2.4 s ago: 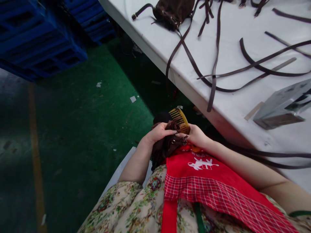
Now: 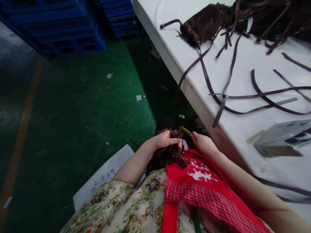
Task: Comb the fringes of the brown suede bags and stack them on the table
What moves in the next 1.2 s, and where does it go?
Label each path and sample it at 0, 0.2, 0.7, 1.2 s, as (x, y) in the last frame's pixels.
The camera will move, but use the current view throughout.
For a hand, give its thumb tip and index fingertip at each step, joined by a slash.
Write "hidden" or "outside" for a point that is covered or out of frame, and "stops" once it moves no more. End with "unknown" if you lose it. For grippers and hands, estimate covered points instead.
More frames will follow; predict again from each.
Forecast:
yellow wide-tooth comb: (186, 131) (182, 137) (180, 139) (180, 135)
right hand: (191, 137)/(193, 140) (190, 140)/(189, 140) (189, 143)/(189, 141) (186, 141)/(187, 141)

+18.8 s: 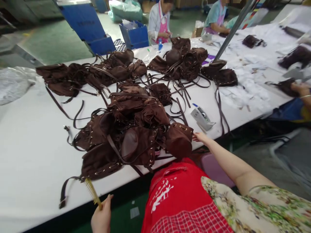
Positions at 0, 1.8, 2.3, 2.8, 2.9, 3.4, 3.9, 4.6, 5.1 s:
yellow wide-tooth comb: (93, 193) (188, 178) (197, 156) (204, 139) (205, 137) (205, 137) (206, 137) hidden hidden
brown suede fringed bag: (179, 140) (179, 140) (179, 140) (178, 140) (175, 141) (168, 141) (170, 143) hidden hidden
left hand: (109, 196)/(110, 198) (195, 174)/(198, 177) unknown
right hand: (192, 133)/(191, 135) (198, 138)/(195, 136) unknown

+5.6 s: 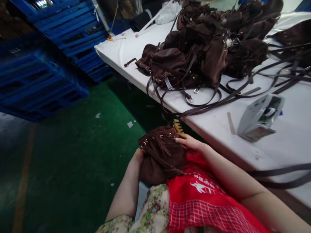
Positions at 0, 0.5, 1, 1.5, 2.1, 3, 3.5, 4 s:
yellow wide-tooth comb: (179, 129) (181, 142) (197, 131) (194, 135) (191, 147) (183, 141) (182, 143) (181, 146)
brown suede fringed bag: (161, 155) (160, 156) (164, 161) (170, 168) (170, 167) (171, 170) (172, 170) (171, 166)
left hand: (149, 150)/(152, 145) (153, 130)/(156, 127) (190, 142)/(185, 148) (188, 152)/(185, 154) (181, 145)/(179, 151) (186, 150)/(184, 159) (193, 162)/(186, 166) (188, 154)/(189, 154)
right hand: (175, 140)/(173, 137) (180, 155)/(177, 153) (193, 144)/(191, 144) (197, 153)/(192, 150) (194, 153)/(195, 154) (187, 146)/(188, 147) unknown

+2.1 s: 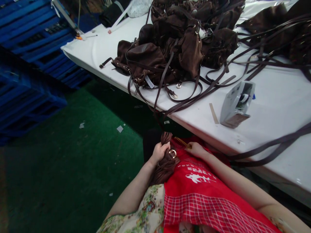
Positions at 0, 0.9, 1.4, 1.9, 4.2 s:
yellow wide-tooth comb: (181, 142) (173, 138) (172, 141) (171, 144) (174, 143)
left hand: (170, 143)/(169, 149) (176, 147)/(175, 157) (184, 157)/(178, 163) (179, 151)/(179, 150) (180, 152)/(178, 156)
right hand: (185, 148)/(186, 148) (178, 142)/(179, 143) unknown

